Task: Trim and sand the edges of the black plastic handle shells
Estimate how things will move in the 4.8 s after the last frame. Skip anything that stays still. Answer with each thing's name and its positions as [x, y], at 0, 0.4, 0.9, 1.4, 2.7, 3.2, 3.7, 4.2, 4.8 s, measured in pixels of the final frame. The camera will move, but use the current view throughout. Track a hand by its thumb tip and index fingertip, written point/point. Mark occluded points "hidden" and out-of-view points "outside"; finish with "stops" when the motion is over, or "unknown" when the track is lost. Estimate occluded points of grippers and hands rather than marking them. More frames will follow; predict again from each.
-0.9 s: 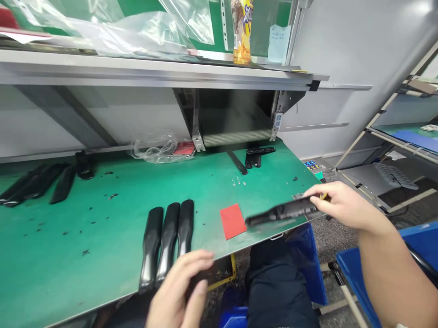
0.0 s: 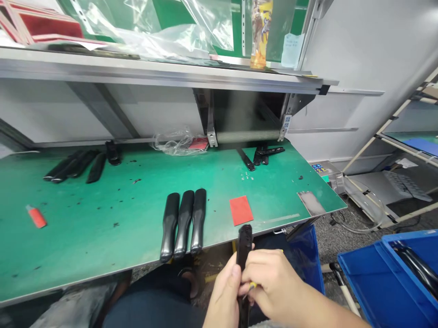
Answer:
black plastic handle shell: [244, 269] [194, 296] [169, 284] [175, 282] [178, 288] [203, 299] stops
yellow utility knife: [255, 284] [260, 312] [218, 306] [226, 305] [228, 258] [246, 226] [248, 221] stops
left hand: [241, 262]/[254, 254] [180, 261]/[204, 243] [152, 280]/[179, 249] [157, 291]/[179, 253] [166, 259]/[175, 248] [194, 276]/[198, 242] [200, 277]/[203, 244] [198, 273]/[204, 241] [200, 279]/[205, 244]
right hand: [245, 273]/[246, 288] [242, 301]/[228, 294] [197, 316]/[192, 317] [207, 303]/[201, 319] [228, 263]/[220, 257] [206, 273]/[233, 243] [206, 271]/[236, 240] [207, 272]/[236, 247] [204, 281]/[235, 242]

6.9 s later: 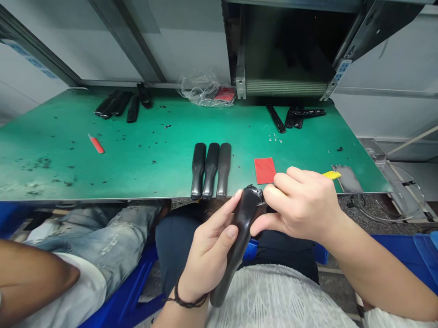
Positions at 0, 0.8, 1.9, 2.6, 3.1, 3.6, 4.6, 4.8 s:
black plastic handle shell: [298, 118] [298, 118] [298, 118] [298, 118] [307, 115] [378, 181] [257, 233] [253, 242]
yellow utility knife: [301, 184] [293, 191] hidden [324, 132] [324, 132] [436, 156] [282, 243] [291, 250]
right hand: [245, 224]/[279, 205] [248, 223]/[271, 209] [280, 211]/[286, 211] [297, 127]/[303, 123] [298, 131]/[304, 126] [393, 145]/[382, 154] [263, 243]/[251, 234] [273, 232]/[264, 228]

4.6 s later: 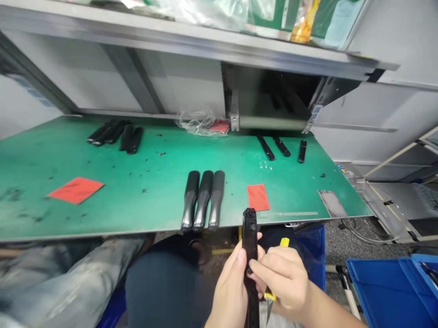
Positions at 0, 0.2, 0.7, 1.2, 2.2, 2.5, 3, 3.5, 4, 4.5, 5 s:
black plastic handle shell: [250, 269] [246, 279] [178, 276] [189, 258] [177, 258] [181, 262] [180, 265] [207, 277] [217, 281] [221, 283] [224, 285]
yellow utility knife: [275, 278] [284, 285] [250, 253] [232, 282] [240, 295] [241, 294] [240, 255] [254, 215] [260, 210] [266, 213] [265, 218]
left hand: [245, 247]/[257, 237] [249, 254]/[266, 246] [166, 244]/[195, 226] [177, 274]/[203, 234] [153, 241]/[174, 226] [166, 236]/[182, 223] [175, 234]/[184, 233] [205, 251]/[204, 221] [213, 253]/[216, 224] [216, 252]/[223, 225] [216, 251]/[222, 224]
right hand: [257, 279]/[245, 270] [266, 265]/[257, 262] [245, 248]/[240, 226] [207, 285]/[205, 300] [220, 300]/[217, 285] [231, 305]/[212, 309] [232, 255]/[230, 227] [221, 243]/[237, 228] [220, 254]/[247, 229] [223, 252]/[250, 232] [225, 252]/[249, 235]

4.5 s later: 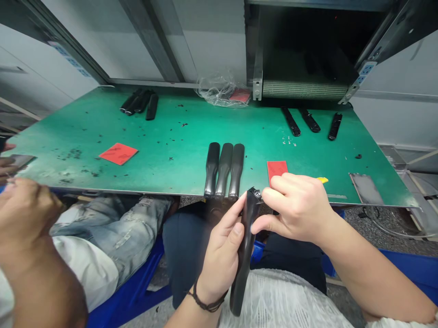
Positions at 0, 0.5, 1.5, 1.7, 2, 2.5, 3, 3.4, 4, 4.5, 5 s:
black plastic handle shell: [245, 250] [247, 251] [263, 278] [273, 275] [270, 261] [250, 244] [244, 237] [250, 236] [253, 239] [250, 234] [243, 219]
yellow utility knife: [294, 189] [293, 195] [316, 238] [321, 244] [319, 241] [291, 230] [283, 229] [287, 231] [291, 234] [288, 241] [284, 252]
left hand: [239, 221]/[244, 196] [238, 219]/[243, 196] [258, 233]/[256, 201] [270, 229]/[266, 199] [272, 216]/[271, 192] [246, 202]/[251, 184] [239, 196]/[245, 179] [248, 195]/[254, 178] [250, 195]/[257, 179] [245, 192]/[251, 176] [235, 181]/[238, 166]
right hand: [247, 222]/[274, 207] [249, 221]/[272, 210] [267, 293]/[288, 249] [276, 307]/[293, 253] [269, 300]/[290, 253] [247, 263]/[269, 242] [240, 254]/[261, 237] [248, 259]/[264, 239] [250, 262]/[269, 243] [247, 279]/[265, 251] [235, 313]/[264, 270]

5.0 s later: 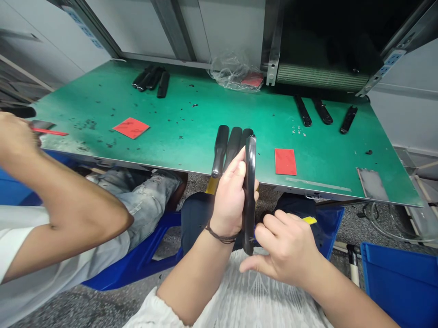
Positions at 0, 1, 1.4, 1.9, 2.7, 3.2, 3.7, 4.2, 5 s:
black plastic handle shell: [250, 196] [221, 186] [216, 194] [244, 206] [253, 210] [249, 211] [248, 211] [245, 206] [247, 202]
yellow utility knife: [286, 230] [274, 212] [270, 207] [288, 199] [274, 205] [270, 209] [271, 211] [272, 213] [287, 220]
left hand: [246, 158]/[249, 146] [205, 155]/[205, 146] [199, 156]/[208, 139] [238, 170]/[242, 150] [246, 175]/[249, 153] [244, 174]/[249, 154] [242, 170]/[247, 153] [239, 165]/[243, 150] [241, 163]/[242, 148]
right hand: [239, 271]/[265, 244] [275, 210]/[268, 197] [276, 211]/[263, 195] [244, 227]/[262, 207] [244, 225]/[261, 218] [240, 239]/[258, 225] [248, 240]/[250, 220] [256, 233]/[251, 209] [236, 272]/[264, 232]

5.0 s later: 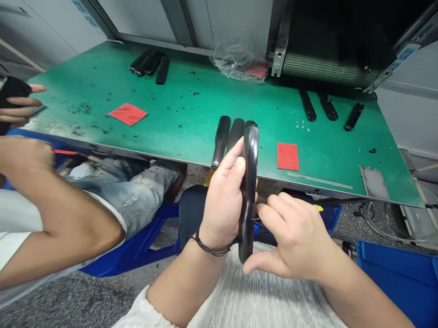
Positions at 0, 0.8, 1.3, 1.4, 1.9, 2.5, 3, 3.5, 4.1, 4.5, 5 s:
black plastic handle shell: [248, 194] [240, 188] [233, 188] [230, 188] [216, 194] [216, 221] [221, 216] [226, 215] [228, 219] [232, 219] [238, 220]
yellow utility knife: [289, 214] [285, 226] [294, 234] [292, 233] [278, 240] [260, 208] [295, 205] [287, 209] [274, 217] [290, 218] [292, 219]
left hand: [245, 153]/[245, 138] [231, 149]/[237, 135] [220, 149]/[228, 143] [215, 149]/[223, 146] [183, 163]/[156, 141] [210, 216]/[217, 230] [223, 203]/[226, 221] [235, 218]/[234, 227] [236, 222]/[235, 230] [235, 215]/[237, 228] [237, 209]/[244, 225]
right hand: [236, 265]/[265, 226] [232, 269]/[261, 242] [237, 261]/[258, 240] [240, 256]/[259, 237] [247, 246]/[250, 245] [266, 215]/[248, 192] [271, 203]/[271, 202] [247, 251]/[259, 232] [234, 264]/[267, 245] [241, 256]/[265, 239] [257, 246]/[267, 238]

